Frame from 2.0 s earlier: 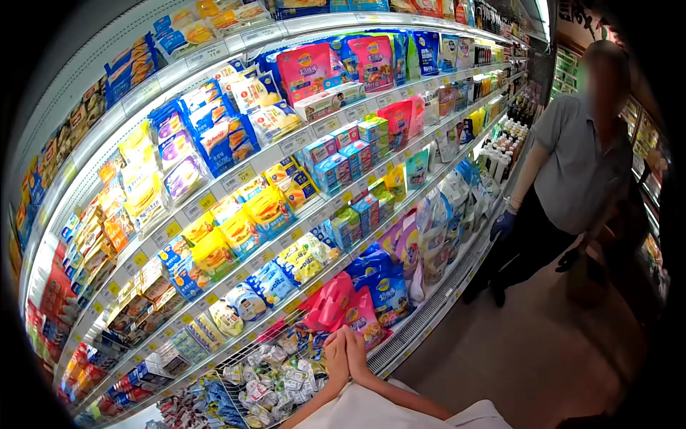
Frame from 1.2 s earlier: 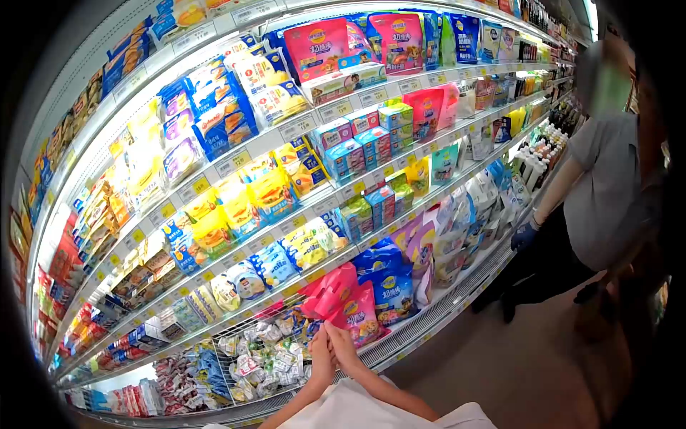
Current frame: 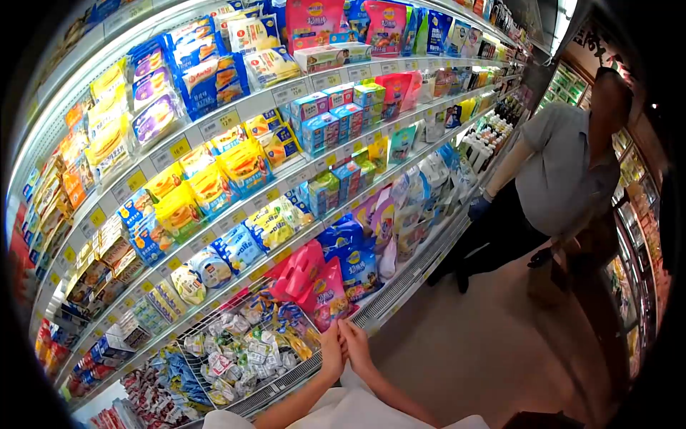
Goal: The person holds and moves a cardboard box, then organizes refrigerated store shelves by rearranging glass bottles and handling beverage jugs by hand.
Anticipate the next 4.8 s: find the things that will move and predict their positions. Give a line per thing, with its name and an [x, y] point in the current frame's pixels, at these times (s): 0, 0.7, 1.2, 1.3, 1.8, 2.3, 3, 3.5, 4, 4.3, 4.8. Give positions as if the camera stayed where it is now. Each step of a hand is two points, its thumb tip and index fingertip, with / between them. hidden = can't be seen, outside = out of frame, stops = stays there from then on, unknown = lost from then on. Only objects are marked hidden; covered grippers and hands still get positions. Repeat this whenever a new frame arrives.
left hand: [330, 321]/[336, 339] [322, 334]/[327, 353] [334, 309]/[342, 316] [327, 287]/[332, 292] [357, 238]/[368, 246] [351, 227]/[353, 225] [354, 197]/[355, 202] [284, 132]/[274, 126] [289, 133]/[285, 131] [284, 133]/[283, 128] [315, 147]/[309, 143]
right hand: [341, 321]/[335, 332] [337, 333]/[332, 346] [344, 307]/[340, 309] [346, 286]/[341, 287] [363, 231]/[350, 239] [352, 216]/[341, 232] [361, 199]/[352, 205] [365, 219]/[358, 224] stops

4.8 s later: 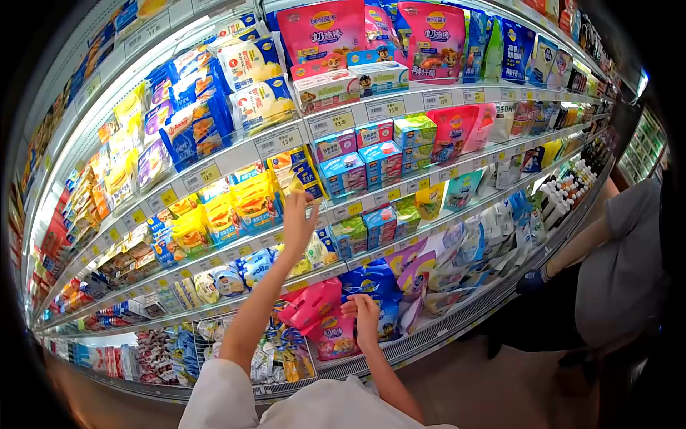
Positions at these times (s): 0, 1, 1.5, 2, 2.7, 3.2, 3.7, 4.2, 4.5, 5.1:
left hand: [317, 205]/[311, 200] [300, 350]/[297, 371] [314, 377]/[303, 393] [302, 394]/[315, 389] [311, 388]/[320, 379] outside outside outside outside outside
right hand: [359, 296]/[350, 298] [304, 341]/[290, 359] [319, 375]/[302, 387] [310, 392]/[293, 401] [314, 388]/[300, 389] [376, 418]/[354, 414] outside/[397, 428] outside outside outside

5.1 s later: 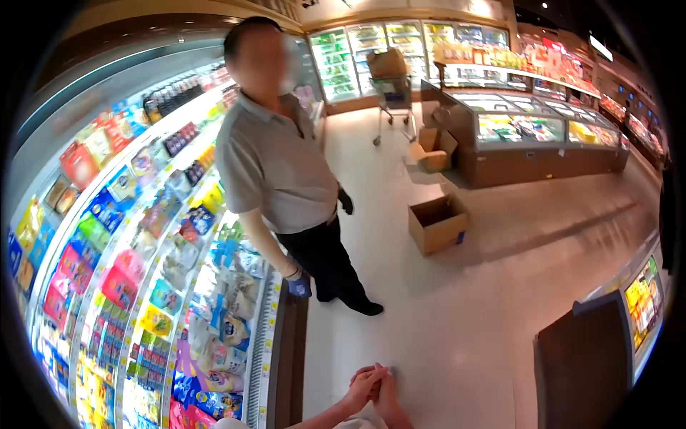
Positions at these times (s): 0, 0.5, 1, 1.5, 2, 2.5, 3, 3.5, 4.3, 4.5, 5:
left hand: [384, 367]/[379, 380] [453, 267]/[447, 277] [480, 203]/[482, 209] [491, 175]/[496, 179] [490, 153]/[493, 157] [490, 156]/[494, 159] [484, 146]/[488, 148] [460, 94]/[462, 97] [452, 58]/[452, 58] [451, 59]/[451, 58] [437, 85]/[437, 86]
right hand: [378, 363]/[362, 373] [448, 261]/[438, 267] [478, 198]/[475, 204] [490, 173]/[488, 177] [497, 155]/[495, 157] [500, 149]/[499, 150] [504, 141]/[503, 142] [471, 130]/[472, 132] [460, 119]/[460, 120] [460, 115]/[460, 117] [443, 111]/[444, 111]

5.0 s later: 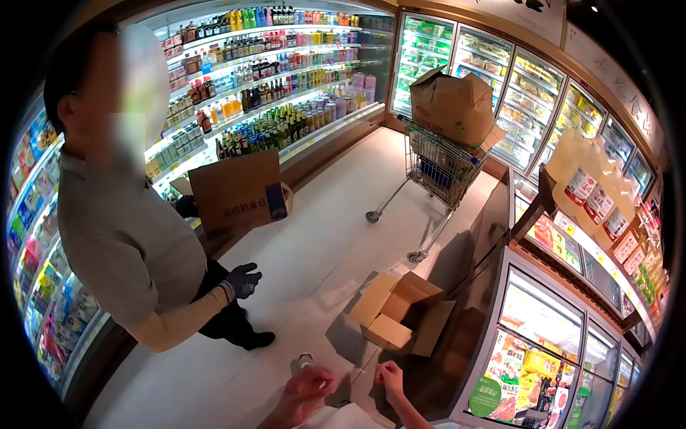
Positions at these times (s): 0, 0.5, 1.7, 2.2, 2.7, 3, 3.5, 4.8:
left hand: [320, 389]/[328, 381] [335, 295]/[341, 290] [356, 173]/[356, 179] [367, 154]/[367, 159] [361, 149]/[364, 157] [370, 154]/[372, 162] [383, 147]/[383, 154] [370, 188]/[368, 196]
right hand: [379, 366]/[379, 370] [344, 301]/[359, 308] [355, 162]/[351, 166] [364, 169]/[359, 173] [357, 178]/[354, 180] [367, 170]/[364, 170] [377, 162]/[376, 164] [366, 192]/[355, 193]

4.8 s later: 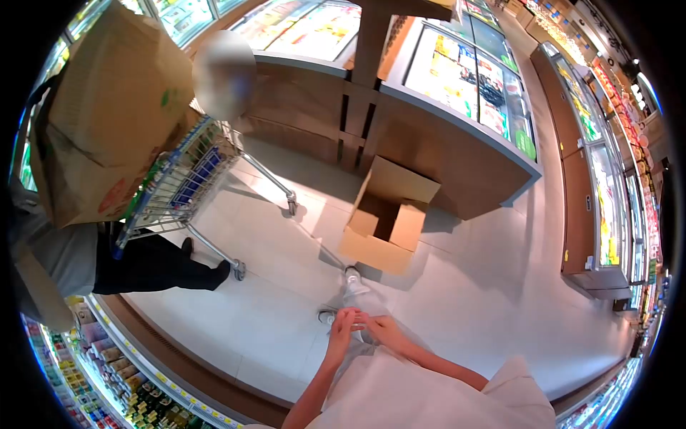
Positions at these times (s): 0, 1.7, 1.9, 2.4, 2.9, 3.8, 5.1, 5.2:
cardboard box with green stripe and red logos: [386, 217] [388, 231] [379, 242] [350, 302] [300, 359] [332, 313] [317, 336] [320, 336]
left hand: [351, 312]/[358, 310] [376, 340]/[376, 337] [373, 345]/[367, 341] [325, 376]/[324, 367] outside/[270, 427] [298, 360]/[306, 345] [300, 378]/[305, 367] [302, 378]/[309, 372]
right hand: [364, 317]/[372, 334] [411, 279]/[410, 273] [416, 288]/[414, 282] [410, 345]/[410, 333] [409, 362]/[401, 365] [438, 303]/[420, 297] [398, 323]/[386, 314] [399, 315]/[387, 304]

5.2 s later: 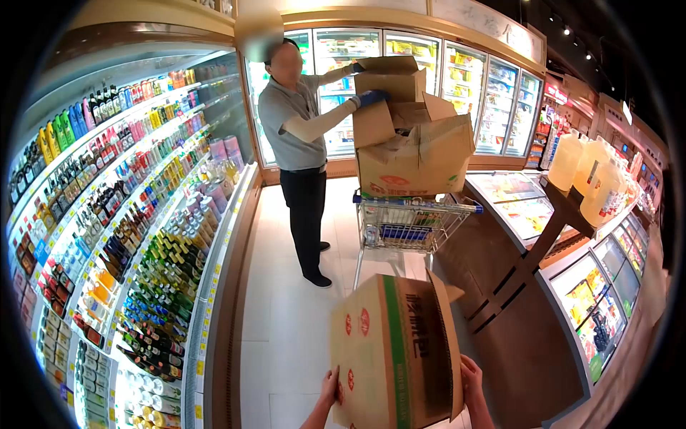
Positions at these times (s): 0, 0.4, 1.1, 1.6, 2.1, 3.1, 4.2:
cardboard box with green stripe and red logos: [394, 352] [398, 361] [415, 374] [424, 372] [388, 324] [337, 286] [305, 236]
left hand: [336, 367]/[340, 373] [341, 371]/[339, 377] [356, 379]/[340, 382] [359, 378]/[341, 379] [321, 344]/[322, 348] [332, 345]/[345, 339] [310, 284]/[322, 277]
right hand: [462, 363]/[460, 356] [463, 368]/[450, 366] [461, 385]/[453, 381] [450, 391]/[448, 388] [431, 356]/[450, 335] [323, 334]/[331, 291] [357, 352]/[353, 344]

